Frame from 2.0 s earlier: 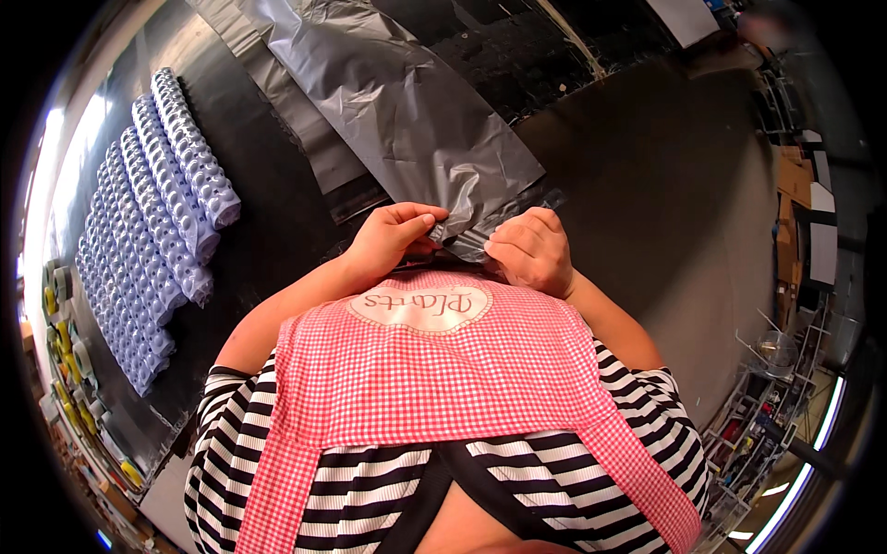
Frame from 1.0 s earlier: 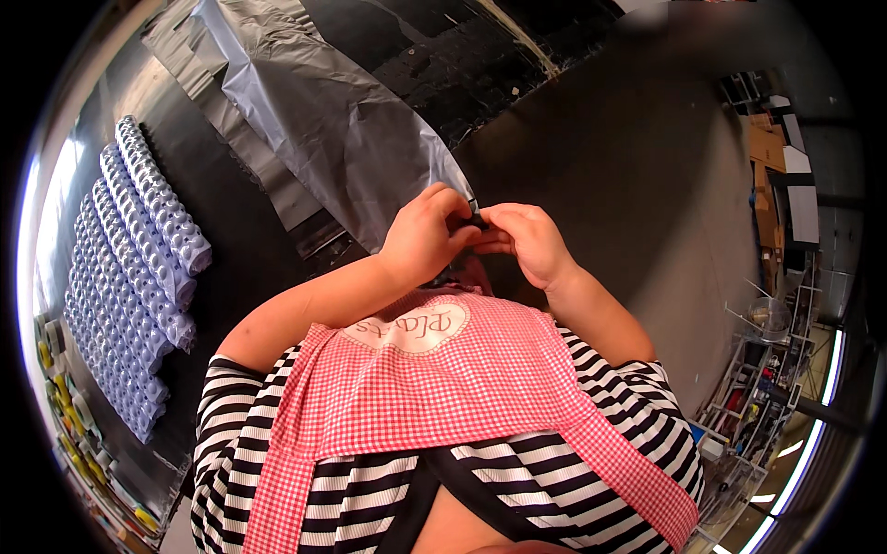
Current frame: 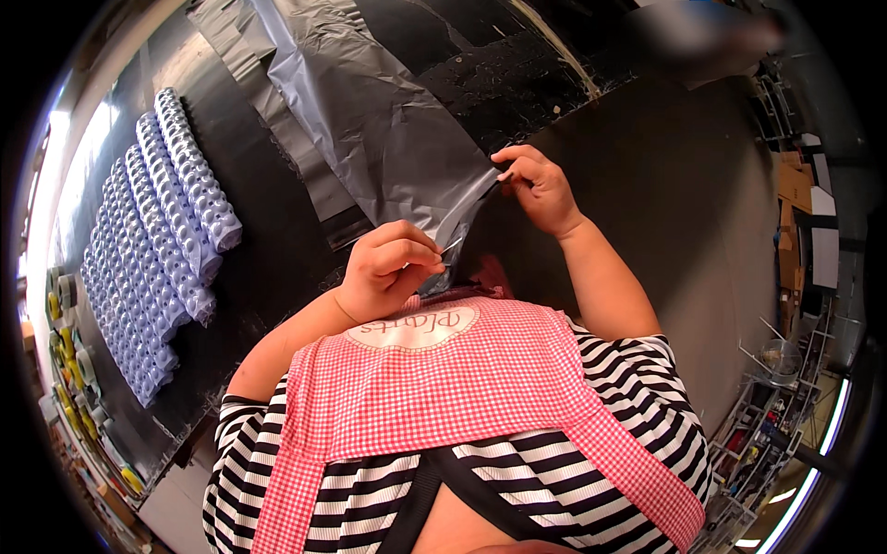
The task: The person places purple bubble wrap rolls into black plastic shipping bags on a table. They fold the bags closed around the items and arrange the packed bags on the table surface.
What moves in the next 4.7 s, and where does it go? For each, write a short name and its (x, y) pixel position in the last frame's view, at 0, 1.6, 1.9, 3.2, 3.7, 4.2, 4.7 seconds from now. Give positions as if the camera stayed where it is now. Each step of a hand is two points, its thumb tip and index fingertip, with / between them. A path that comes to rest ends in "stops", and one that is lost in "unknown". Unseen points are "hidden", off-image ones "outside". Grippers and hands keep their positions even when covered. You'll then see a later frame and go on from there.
black MEIZE shipping bag: (377, 132) outside (263, 6) outside (289, 38) (294, 43) (296, 36)
left hand: (427, 261)/(424, 261) (306, 108)/(297, 82) (293, 91)/(290, 80) (238, 16)/(237, 14) (236, 26)/(240, 32) (242, 36)/(233, 42) (255, 19)/(245, 6)
right hand: (508, 179)/(507, 182) outside outside outside outside outside outside

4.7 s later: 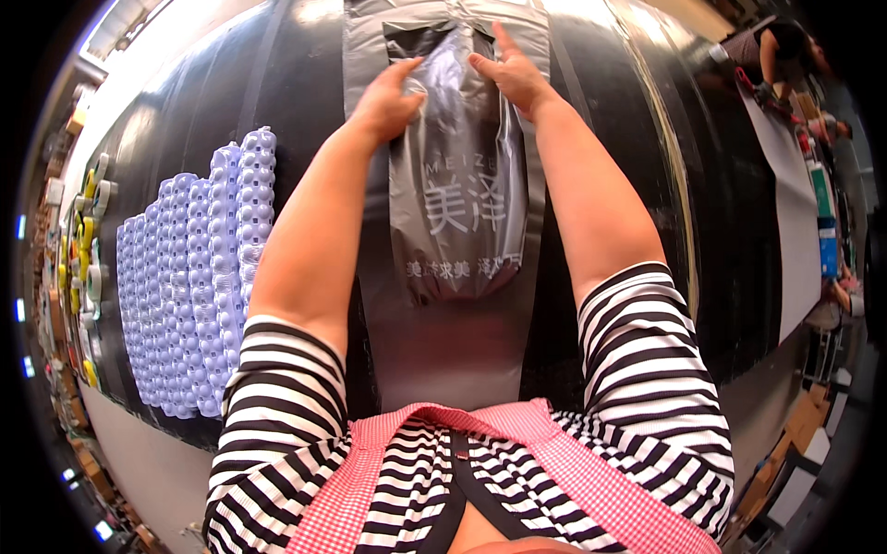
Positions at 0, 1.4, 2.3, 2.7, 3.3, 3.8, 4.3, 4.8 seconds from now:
black MEIZE shipping bag: (455, 163) (454, 180) (437, 226) (430, 243) (442, 236) (479, 244) (628, 262) (622, 282)
left hand: (416, 98)/(413, 63) (394, 294)/(390, 287) (392, 368)/(391, 340) (433, 129)/(425, 99) (381, 155)/(353, 131) (451, 276)/(444, 226) (609, 335)/(582, 271) (386, 327)/(372, 305)
right hand: (472, 67)/(496, 34) (532, 276)/(539, 280) (520, 150)/(483, 128) (421, 133)/(442, 91) (459, 121)/(495, 101) (443, 154)/(451, 149) (639, 176)/(624, 167) (560, 268)/(572, 221)

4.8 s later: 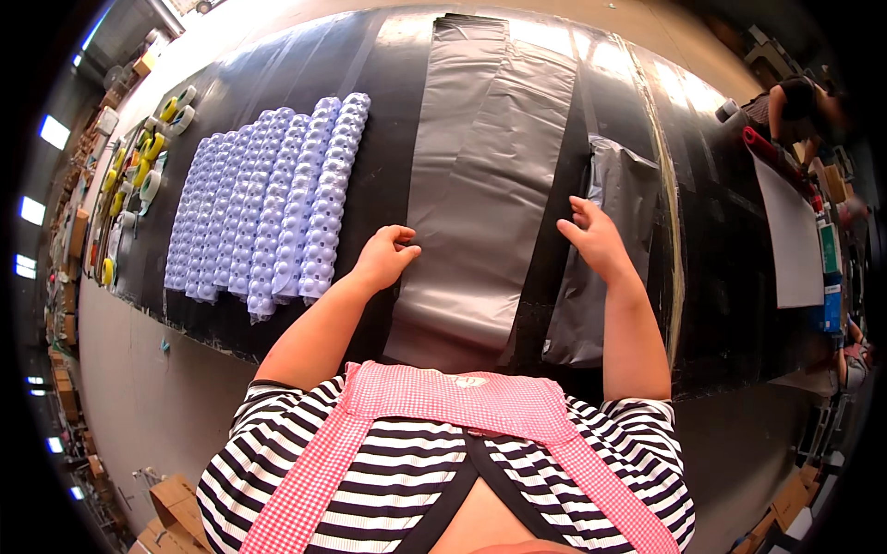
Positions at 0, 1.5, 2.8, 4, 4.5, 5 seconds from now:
purple bubble wrap roll: (333, 194) (333, 194) (333, 194) (411, 253) (436, 239) (476, 285)
stack of flat black shipping bags: (478, 187) (468, 169) (446, 201) stops
left hand: (420, 250)/(414, 234) (435, 285)/(432, 274) (420, 246)/(414, 228) (342, 369)/(344, 302) (365, 365)/(369, 308) (348, 358)/(361, 321)
right hand: (560, 223)/(574, 198) (507, 105)/(515, 97) (450, 241)/(467, 187) (436, 203)/(422, 203) (425, 242)/(446, 197) (575, 277)/(604, 209)

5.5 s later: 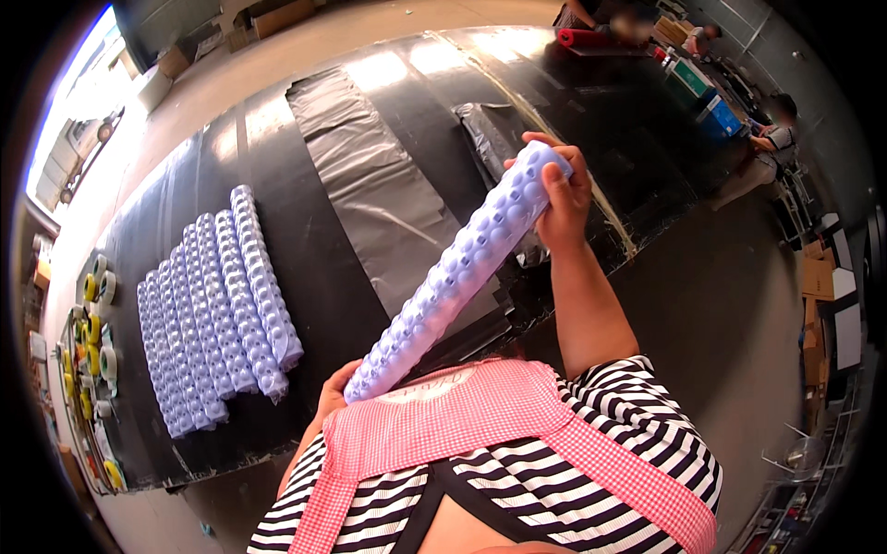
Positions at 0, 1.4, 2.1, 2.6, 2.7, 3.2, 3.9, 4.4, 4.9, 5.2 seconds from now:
black MEIZE shipping bag: (381, 194) (399, 226) (402, 213) (387, 151) (384, 145) (372, 165) (375, 169) (387, 196) (420, 222) (425, 229)
purple bubble wrap roll: (460, 270) (492, 332) (499, 372) (456, 285) (433, 277) (418, 288) (407, 251) hidden hidden hidden
left hand: (374, 399)/(367, 363) (437, 343)/(438, 335) (429, 312)/(429, 306) (398, 189)/(398, 183) (379, 176)/(378, 171) (372, 220)/(377, 218) (411, 265)/(409, 271) (444, 361)/(440, 350) (452, 368)/(439, 362) (449, 347)/(432, 347)
right hand: (551, 165)/(547, 162) (537, 438)/(527, 409) (545, 440)/(557, 409) (470, 355)/(483, 310) (446, 348)/(458, 300) (414, 219)/(409, 213) (432, 275)/(427, 274) (464, 349)/(460, 352) (514, 366)/(507, 357) (520, 354)/(510, 348)

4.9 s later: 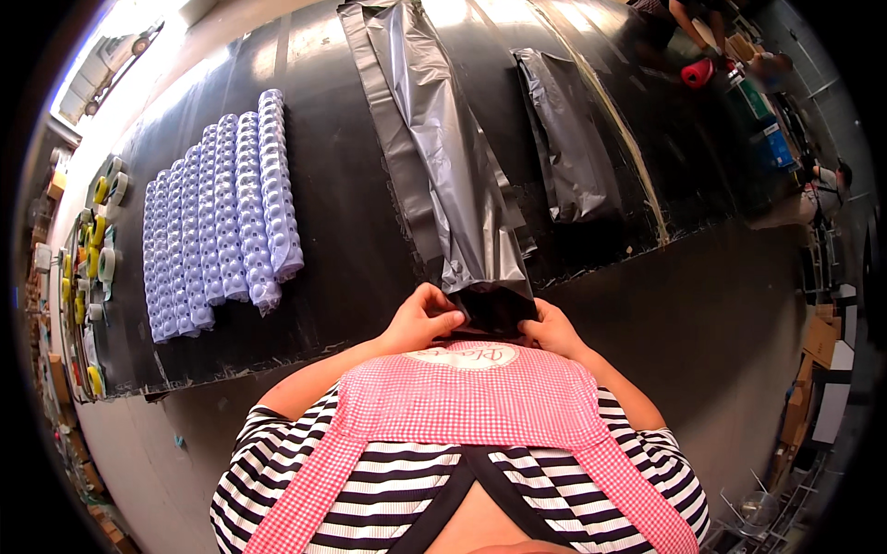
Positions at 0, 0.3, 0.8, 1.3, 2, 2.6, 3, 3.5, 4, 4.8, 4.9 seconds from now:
black MEIZE shipping bag: (452, 152) (460, 165) (469, 220) (480, 228) (473, 219) (461, 172) (462, 177) (451, 199) (454, 184) (452, 153) (451, 171)
left hand: (454, 310)/(442, 301) (456, 287)/(438, 283) (453, 350)/(442, 351) (541, 339)/(544, 329) (368, 483)/(367, 480) (403, 143)/(402, 144) (394, 118)/(392, 118) (407, 225)/(404, 217) (390, 200)/(406, 178) (408, 174)/(419, 166) (408, 212)/(419, 192)
right hand: (519, 323)/(514, 312) (529, 312)/(520, 303) (532, 334)/(535, 337) (541, 336)/(531, 336) (557, 331)/(547, 334) (541, 294)/(535, 292) (544, 296)/(531, 295) (534, 307)/(520, 301) (515, 212)/(494, 185) (463, 143)/(443, 152) (462, 164)/(443, 171)

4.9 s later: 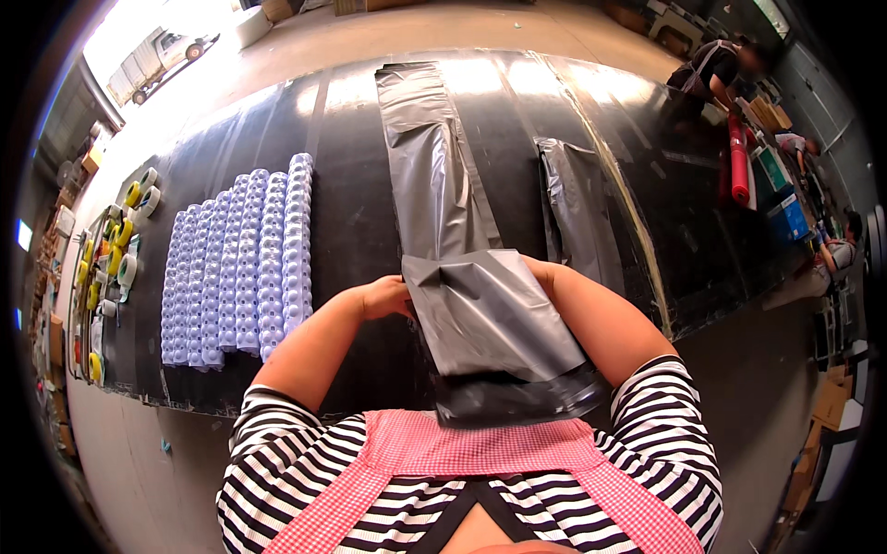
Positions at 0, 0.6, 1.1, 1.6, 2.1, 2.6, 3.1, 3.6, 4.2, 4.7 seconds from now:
black MEIZE shipping bag: (464, 270) (458, 247) (456, 241) (443, 253) (446, 245) (447, 247) (439, 244) (442, 253) (447, 255) (468, 229)
left hand: (419, 304)/(433, 284) (438, 286)/(451, 240) (414, 157)/(417, 158) (394, 170)/(390, 185) (445, 179)/(451, 161) (429, 181)/(426, 158) (396, 300)/(389, 282) (423, 360)/(394, 303) (399, 311)/(393, 297) (381, 278)/(389, 272)
right hand: (474, 266)/(456, 270) (486, 239)/(480, 237) (487, 153)/(490, 157) (462, 165)/(466, 176) (442, 172)/(446, 158) (425, 177)/(453, 147) (441, 323)/(445, 269) (493, 342)/(515, 296) (458, 308)/(483, 267) (487, 276)/(485, 254)

